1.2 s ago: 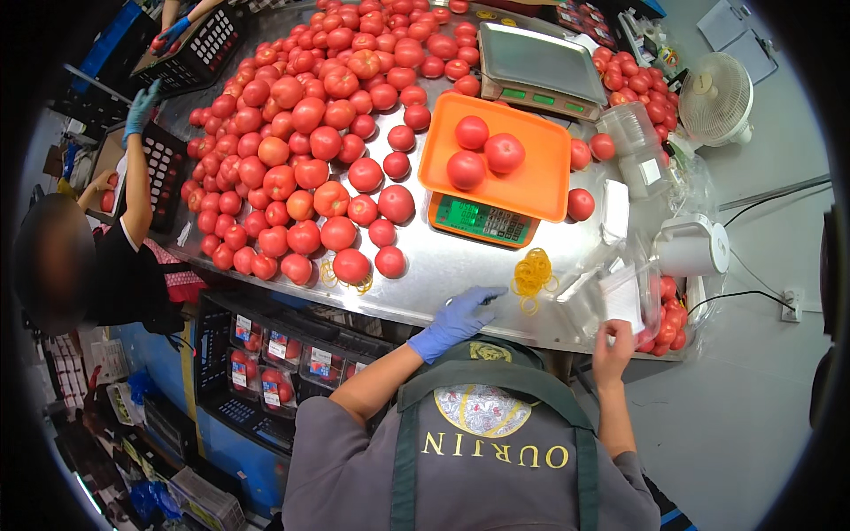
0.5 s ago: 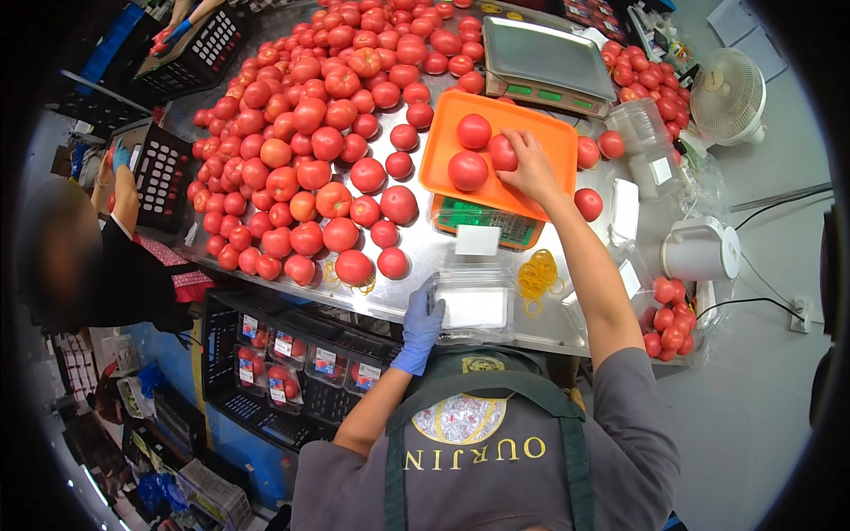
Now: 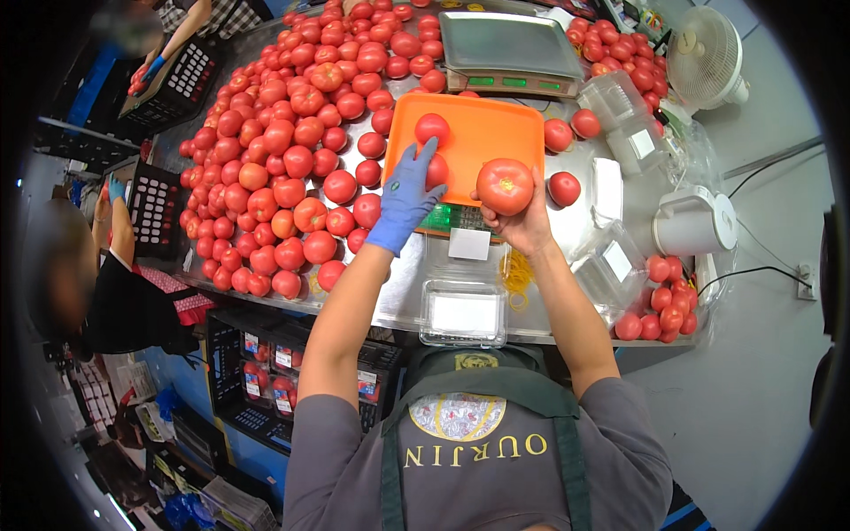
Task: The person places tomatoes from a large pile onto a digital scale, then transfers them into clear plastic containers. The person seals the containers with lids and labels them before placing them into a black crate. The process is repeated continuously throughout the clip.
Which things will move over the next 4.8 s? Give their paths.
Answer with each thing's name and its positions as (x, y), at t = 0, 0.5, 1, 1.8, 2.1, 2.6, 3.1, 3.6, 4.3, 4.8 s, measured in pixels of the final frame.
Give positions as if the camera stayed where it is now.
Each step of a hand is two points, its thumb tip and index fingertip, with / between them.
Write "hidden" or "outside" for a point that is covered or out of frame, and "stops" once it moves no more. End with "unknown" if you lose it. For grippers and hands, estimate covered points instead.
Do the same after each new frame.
clear plastic clamshell container: (464, 295) (464, 295) (464, 295) (454, 291) (453, 289) (445, 287) (450, 290) (448, 299) (464, 286) (466, 285)
large red tomato: (505, 186) (524, 231) (484, 321) (472, 318) (472, 318) (472, 318) (472, 318) (472, 318) (475, 312) (481, 315)
medium red tomato: (432, 171) (441, 215) (453, 323) hidden hidden hidden hidden hidden hidden hidden
small red tomato: (432, 130) (432, 130) (432, 130) (432, 130) (393, 294) (464, 289) (455, 290) (459, 288) (462, 287) (467, 286)
left hand: (442, 187)/(430, 143) (409, 193)/(464, 194) (458, 331)/(465, 300) (465, 333)/(476, 302) (466, 327)/(471, 301) (460, 327)/(470, 304) (457, 312)/(444, 265) (465, 309)/(459, 267) (469, 302)/(469, 267) (472, 302)/(459, 269)
right hand: (538, 164)/(489, 170) (553, 209)/(505, 215) (476, 320)/(484, 311) (446, 243)/(441, 222) (403, 299)/(383, 279) (462, 300)/(468, 271) (490, 254)/(488, 248) (487, 268)/(492, 257) (471, 323)/(487, 295) (493, 257)/(497, 250)

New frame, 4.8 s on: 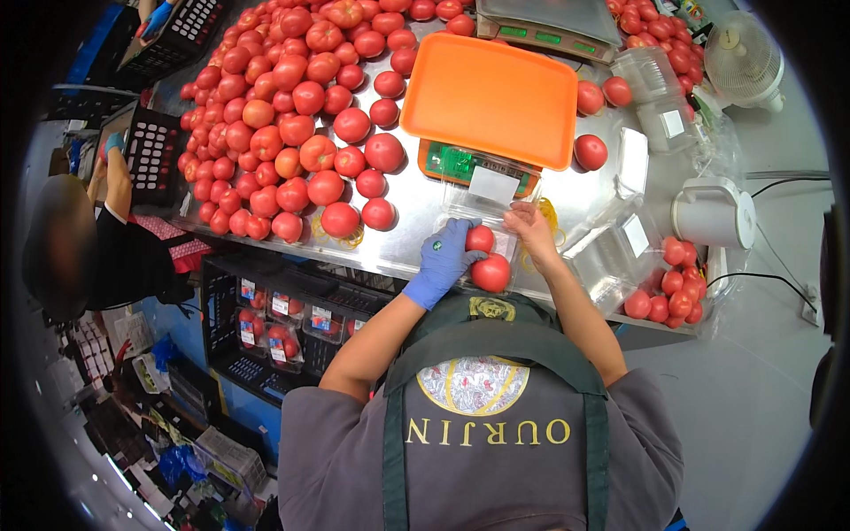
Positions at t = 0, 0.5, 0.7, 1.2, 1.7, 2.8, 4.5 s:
clear plastic clamshell container: (479, 239) (475, 243) (475, 241) (473, 244) (466, 258) (465, 235) (463, 252)
large red tomato: (491, 272) (483, 271) (482, 271) (486, 271) (487, 271) hidden (470, 272)
medium red tomato: hidden (453, 263) (452, 262) (451, 268) (442, 260) (444, 241) hidden
small red tomato: (479, 240) (473, 241) (473, 241) (473, 241) (467, 240) (473, 219) (475, 228)
left hand: (483, 257)/(472, 222) (455, 280)/(451, 239) (456, 277)/(454, 238) (454, 278)/(456, 249) (439, 274)/(422, 231) (528, 235)/(531, 203) (472, 253)/(434, 197)
right hand: (509, 212)/(512, 205) (479, 287)/(494, 252) (476, 288)/(496, 253) (532, 216)/(535, 211) (494, 279)/(505, 274) (535, 229)/(540, 229) (486, 257)/(480, 231)

